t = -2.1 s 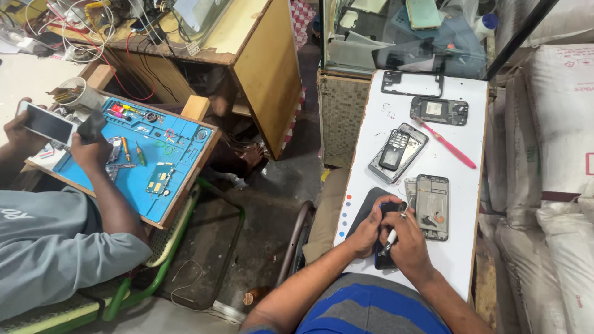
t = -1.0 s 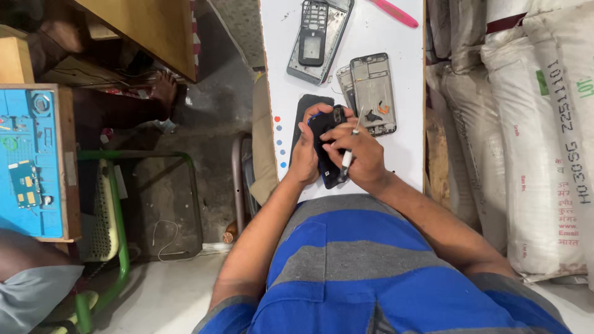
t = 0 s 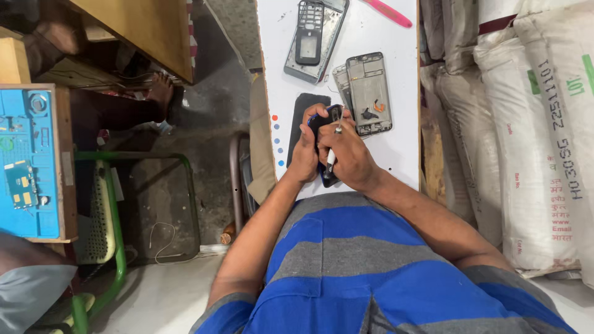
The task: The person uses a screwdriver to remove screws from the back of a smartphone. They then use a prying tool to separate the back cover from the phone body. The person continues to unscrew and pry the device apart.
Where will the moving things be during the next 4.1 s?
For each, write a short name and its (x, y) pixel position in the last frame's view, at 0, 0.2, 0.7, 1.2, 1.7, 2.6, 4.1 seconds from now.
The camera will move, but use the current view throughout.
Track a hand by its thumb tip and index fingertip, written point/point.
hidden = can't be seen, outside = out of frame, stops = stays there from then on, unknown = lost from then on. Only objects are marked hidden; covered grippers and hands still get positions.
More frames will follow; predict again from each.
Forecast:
right hand: (330, 150)/(323, 144) (324, 145)/(327, 141) stops

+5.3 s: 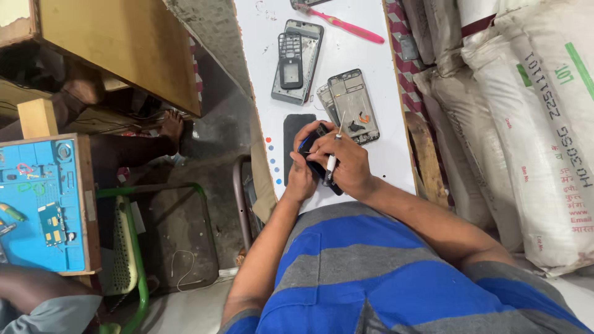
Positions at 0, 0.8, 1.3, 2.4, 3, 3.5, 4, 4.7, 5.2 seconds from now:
white-handled precision screwdriver: (332, 160) (336, 165) (337, 163) (333, 171) (336, 163) (334, 166) (350, 155) (332, 164) (333, 166)
left hand: (292, 155)/(318, 124) (296, 163)/(317, 131) (296, 165)/(316, 131) (284, 161)/(319, 133) (283, 162)/(317, 132) (290, 166)/(320, 133) (287, 162)/(315, 129) (290, 171)/(316, 132) (294, 169)/(314, 134)
right hand: (309, 157)/(317, 154) (313, 154)/(325, 158) (312, 164)/(323, 152) (309, 163)/(321, 165) (308, 164)/(321, 156) (310, 159)/(322, 161) (329, 142)/(337, 139) (309, 160)/(321, 161) (312, 159)/(322, 162)

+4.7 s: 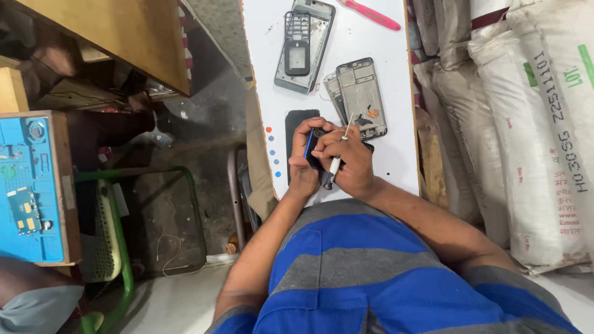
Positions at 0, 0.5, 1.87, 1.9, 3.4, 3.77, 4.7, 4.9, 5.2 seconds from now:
black smartphone with blue edge: (332, 150) (333, 151) (331, 153) (329, 154) (349, 143) (338, 129) (350, 127) stops
white-handled precision screwdriver: (337, 160) (338, 161) (354, 150) (351, 152) (336, 185) (330, 179) (341, 173) (340, 171) (336, 168)
left hand: (293, 166)/(320, 124) (297, 164)/(318, 126) (294, 161)/(320, 125) (296, 162)/(321, 125) (305, 147)/(341, 126) (296, 149)/(325, 122) (307, 139)/(335, 121) (305, 139)/(333, 121) (302, 137)/(327, 119)
right hand: (313, 155)/(327, 156) (316, 153)/(327, 157) (330, 143)/(338, 133) (328, 146)/(336, 135) (326, 180)/(319, 181) (319, 173)/(314, 173) (331, 164)/(324, 162) (327, 162)/(324, 160) (325, 154)/(318, 152)

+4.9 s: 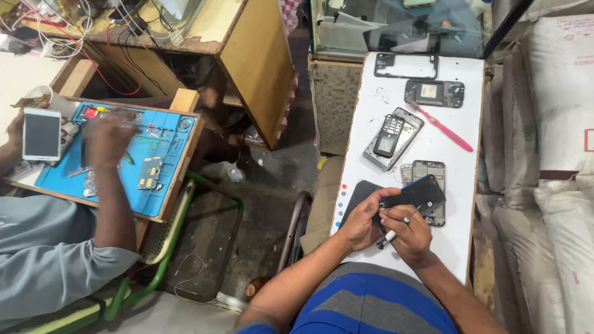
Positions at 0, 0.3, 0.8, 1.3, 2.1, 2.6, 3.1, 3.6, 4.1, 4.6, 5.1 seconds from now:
black smartphone with blue edge: (412, 199) (409, 199) (401, 187) (400, 184) (405, 187) (404, 188) (401, 190) (399, 191) (403, 193) (413, 205) (413, 211)
white-handled precision screwdriver: (394, 232) (392, 227) (407, 223) (404, 225) (402, 226) (410, 218) (410, 225) (436, 224) (419, 224) (410, 231) (404, 234)
left hand: (371, 197)/(396, 193) (370, 195)/(391, 190) (364, 192)/(385, 185) (368, 199)/(382, 184) (377, 205)/(387, 187) (376, 207)/(386, 189) (374, 205)/(382, 186) (377, 206)/(382, 184) (383, 215)/(387, 185) (391, 226)/(399, 196) (387, 226)/(400, 201)
right hand: (383, 221)/(384, 217) (385, 214)/(383, 208) (388, 206)/(396, 207) (379, 216)/(394, 211) (383, 210)/(395, 214) (390, 203)/(400, 207) (391, 212)/(399, 208) (422, 206)/(427, 204) (394, 213)/(408, 204) (395, 219)/(397, 213) (393, 227)/(396, 221)

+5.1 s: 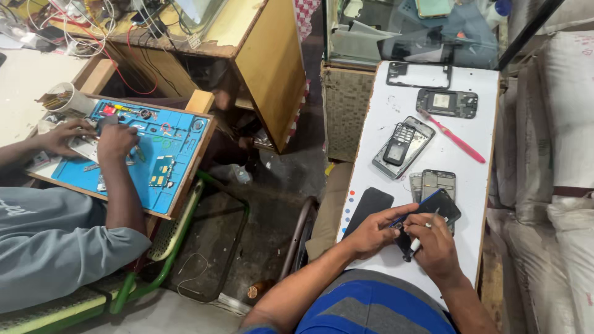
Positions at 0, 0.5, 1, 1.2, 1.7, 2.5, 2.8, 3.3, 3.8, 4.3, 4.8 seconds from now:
black smartphone with blue edge: (427, 218) (429, 221) (430, 222) (431, 222) (431, 222) (408, 207) (398, 197) (397, 198) (396, 196) stops
white-handled precision screwdriver: (418, 241) (419, 241) (418, 241) (418, 241) (417, 242) (470, 251) (464, 247) (458, 229) (436, 206) (428, 226) (455, 224)
left hand: (400, 233)/(414, 208) (396, 237)/(415, 209) (397, 238)/(416, 209) (395, 237)/(417, 210) (395, 237)/(418, 209) (379, 224)/(393, 198) (372, 213)/(381, 185) (372, 214)/(380, 185) stops
right hand: (406, 234)/(410, 228) (413, 234)/(411, 227) (410, 233)/(412, 227) (409, 233)/(413, 227) (410, 231)/(412, 227) (455, 232)/(460, 230) (454, 231)/(455, 223) (454, 215)/(452, 198) (439, 204)/(438, 198) (432, 215)/(430, 210) (447, 208)/(443, 204)

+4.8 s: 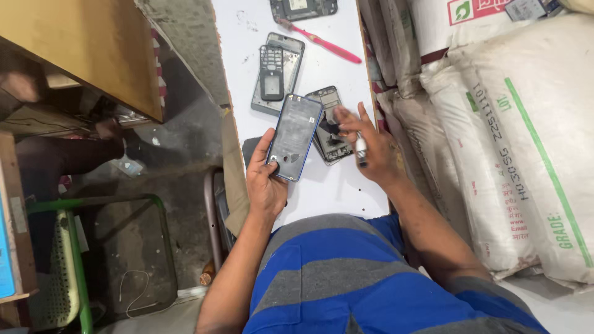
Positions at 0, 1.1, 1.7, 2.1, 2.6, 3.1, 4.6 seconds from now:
black smartphone with blue edge: (294, 137) (304, 140) (308, 141) (309, 140) (310, 141) (311, 142) (305, 139)
white-handled precision screwdriver: (360, 145) (363, 171) (362, 171) (360, 174) (356, 170) (354, 167) (349, 153)
left hand: (278, 164)/(273, 130) (287, 168)/(283, 136) (290, 167)/(289, 135) (290, 166)/(289, 134) (291, 167)/(290, 135) (291, 168)/(290, 135) (289, 166)/(285, 134)
right hand: (348, 131)/(343, 128) (353, 150)/(344, 143) (354, 150)/(351, 140) (350, 156)/(342, 147) (348, 154)/(341, 143) (344, 148)/(340, 143) (344, 142)/(334, 128)

